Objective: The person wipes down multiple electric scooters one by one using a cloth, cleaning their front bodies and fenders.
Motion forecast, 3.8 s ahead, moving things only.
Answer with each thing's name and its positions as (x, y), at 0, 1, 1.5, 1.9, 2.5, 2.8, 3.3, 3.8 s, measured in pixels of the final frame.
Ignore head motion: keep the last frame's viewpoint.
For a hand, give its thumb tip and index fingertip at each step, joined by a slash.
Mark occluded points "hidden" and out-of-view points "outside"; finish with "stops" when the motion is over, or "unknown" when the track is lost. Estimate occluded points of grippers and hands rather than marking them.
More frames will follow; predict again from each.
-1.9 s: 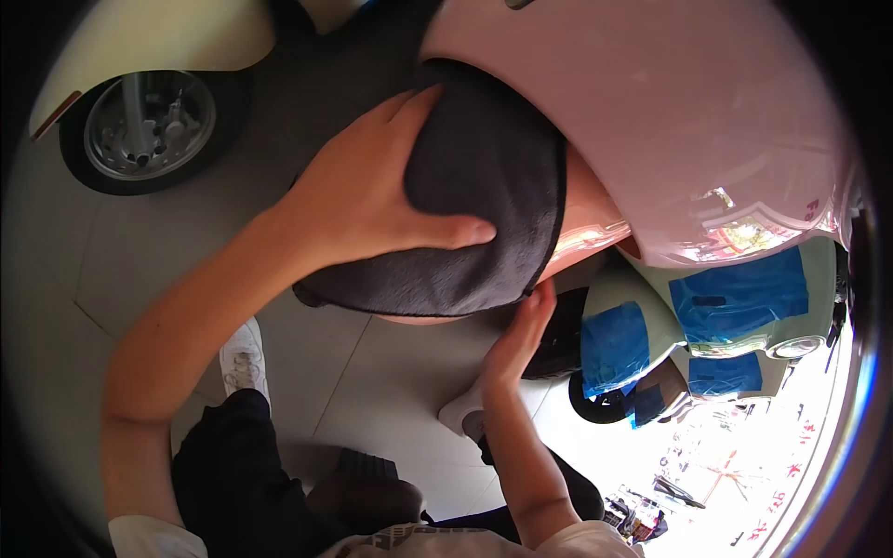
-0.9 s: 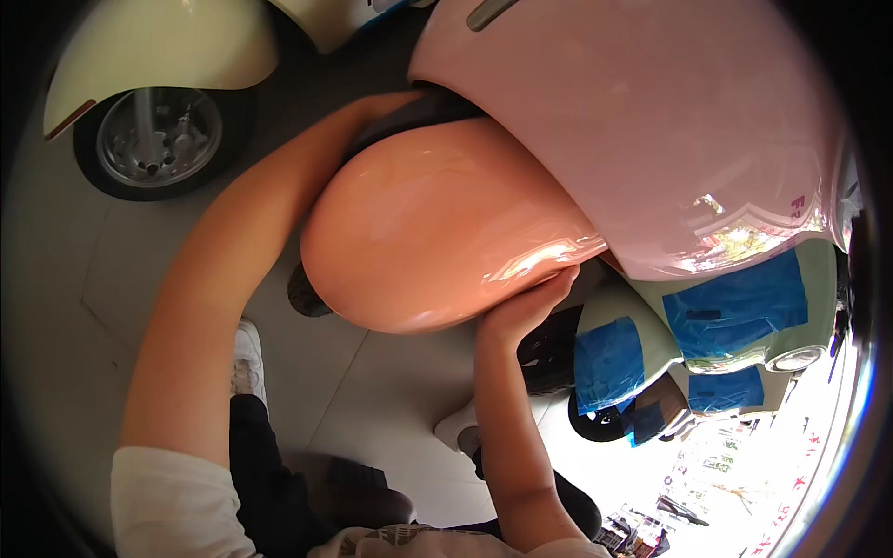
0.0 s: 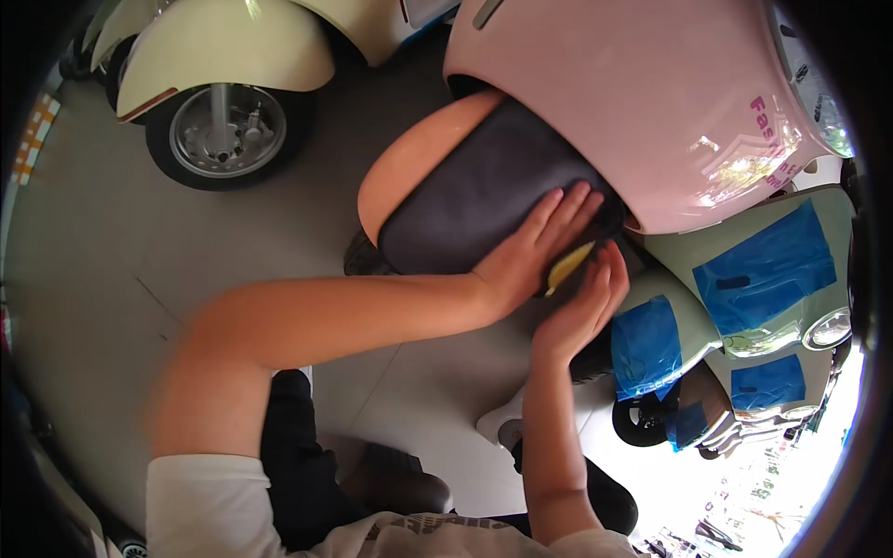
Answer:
gray and yellow cleaning cloth: (491, 190) (460, 170) (494, 196) (481, 203) (487, 204) (526, 252) (530, 255) (446, 189)
low dark stool: (393, 483) (364, 475) (297, 449) (275, 443) stops
left hand: (542, 253)/(581, 213) (469, 238)/(473, 109) (477, 261)/(533, 146) (481, 236)/(535, 152) (459, 182)/(451, 100) (429, 213)/(438, 113) (430, 217)/(440, 114) (390, 119)/(408, 124)
right hand: (608, 273)/(612, 249) (334, 464)/(350, 469) (274, 423)/(285, 431) (366, 357)/(379, 355) (588, 215)/(596, 214) (571, 202)/(574, 193) (593, 207)/(588, 195) (434, 155)/(515, 127)

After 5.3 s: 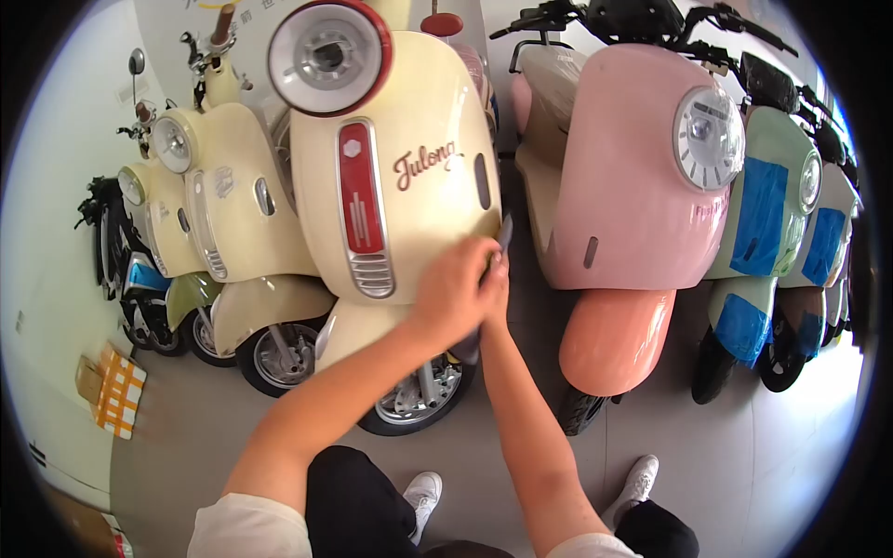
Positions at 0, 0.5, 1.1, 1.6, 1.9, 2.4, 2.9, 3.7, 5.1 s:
gray and yellow cleaning cloth: (491, 268) (454, 263) (431, 124) (430, 145) (431, 132) (439, 134) (457, 278) (482, 285) (486, 278)
left hand: (499, 267)/(491, 246) (376, 226)/(310, 178) (379, 230)/(313, 187) (377, 229)/(315, 188) unknown
right hand: (491, 258)/(495, 241) (453, 229)/(484, 197) (395, 50)/(399, 22) (410, 102)/(404, 67) (407, 67)/(403, 38) (409, 84)/(410, 51) (449, 259)/(470, 223) (455, 277)/(483, 247) (484, 246)/(499, 231)

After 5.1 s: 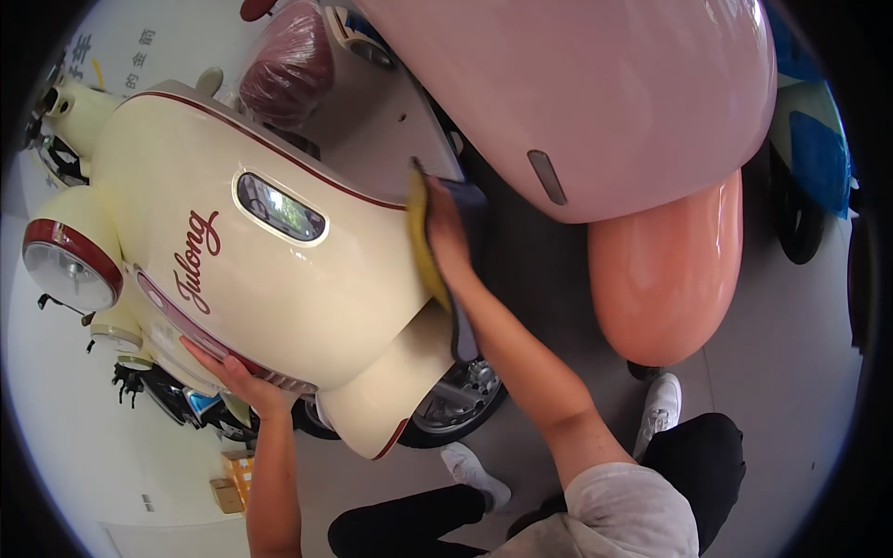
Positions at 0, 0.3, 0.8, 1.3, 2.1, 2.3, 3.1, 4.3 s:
gray and yellow cleaning cloth: (446, 251) (320, 241) (471, 236) (394, 240) (483, 235) (481, 263) (177, 303) (216, 373)
left hand: (222, 357)/(184, 338) (233, 346)/(183, 339) (222, 356)/(183, 339) (224, 355)/(185, 337) (222, 354)/(183, 337) (226, 357)/(182, 337) (228, 354)/(182, 341) (202, 347)/(209, 330)
right hand: (418, 214)/(428, 180) (194, 242)/(221, 147) (452, 204)/(445, 196) (325, 203)/(326, 186) (477, 192)/(461, 196) (472, 221)/(461, 215) (175, 292)/(115, 249) (232, 374)/(184, 350)

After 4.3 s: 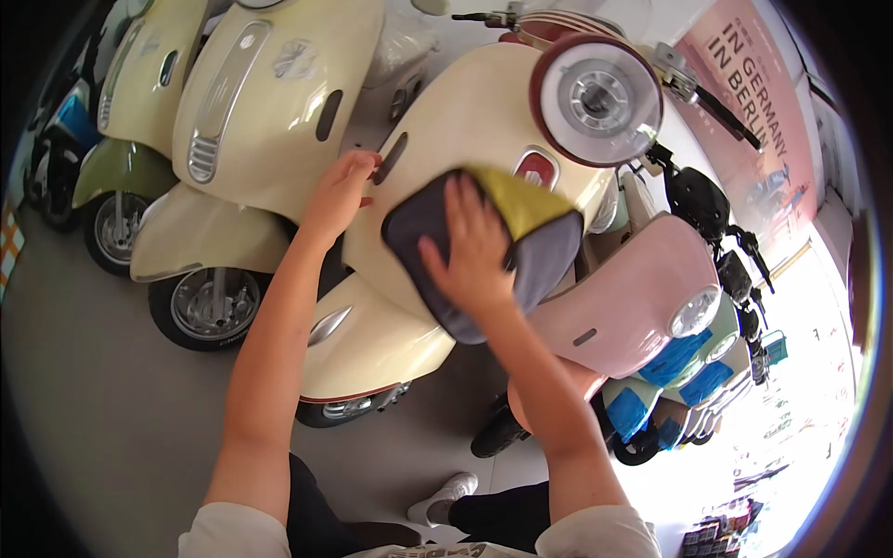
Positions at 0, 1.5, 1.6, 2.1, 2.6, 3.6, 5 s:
gray and yellow cleaning cloth: (481, 251) (483, 126) (488, 128) (539, 46) (634, 148) (552, 130) (422, 192)
left hand: (366, 158)/(379, 161) (450, 196)/(412, 135) (462, 208)/(416, 137) (465, 236)/(422, 144) (455, 235)/(421, 146) (396, 203)/(406, 141) (422, 183)/(419, 141)
right hand: (424, 242)/(451, 183) (450, 75)/(492, 59) (469, 69)/(506, 59) (568, 27)/(576, 51) (671, 120)/(641, 114) (558, 109)/(583, 65) (437, 185)/(461, 126)

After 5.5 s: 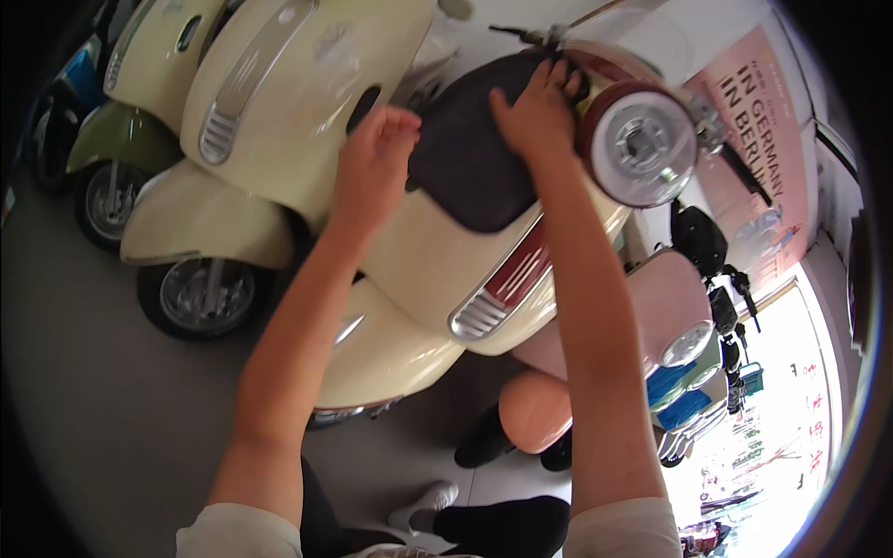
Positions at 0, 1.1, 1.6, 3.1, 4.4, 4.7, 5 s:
gray and yellow cleaning cloth: (488, 139) (432, 229) (456, 219) (434, 222) hidden (404, 204) (450, 181)
left hand: (408, 133)/(412, 128) (434, 199)/(441, 187) (523, 239)/(492, 175) (475, 249)/(445, 171) unknown
right hand: (494, 93)/(548, 63) (454, 199)/(474, 148) (571, 249)/(593, 216) (625, 194)/(623, 180) stops

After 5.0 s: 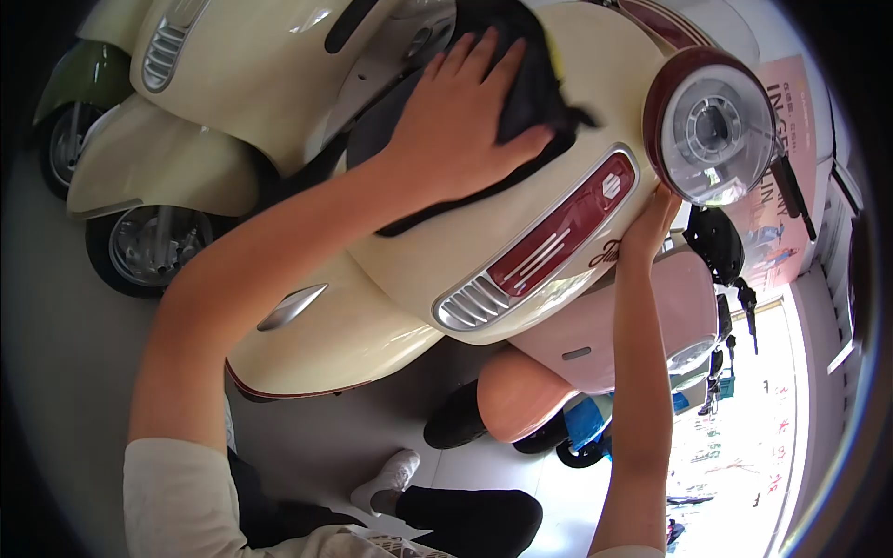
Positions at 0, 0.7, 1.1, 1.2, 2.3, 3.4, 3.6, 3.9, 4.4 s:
gray and yellow cleaning cloth: (460, 119) (380, 251) (312, 315) (284, 328) (304, 338) (288, 342) (301, 330) (308, 320) (306, 320)
left hand: (536, 135)/(512, 42) (385, 301)/(431, 261) (316, 362)/(347, 317) (283, 382)/(312, 330) (304, 370)/(336, 313) (299, 380)/(307, 311) (313, 357)/(330, 291) (326, 316)/(349, 249) (320, 300)/(336, 249)

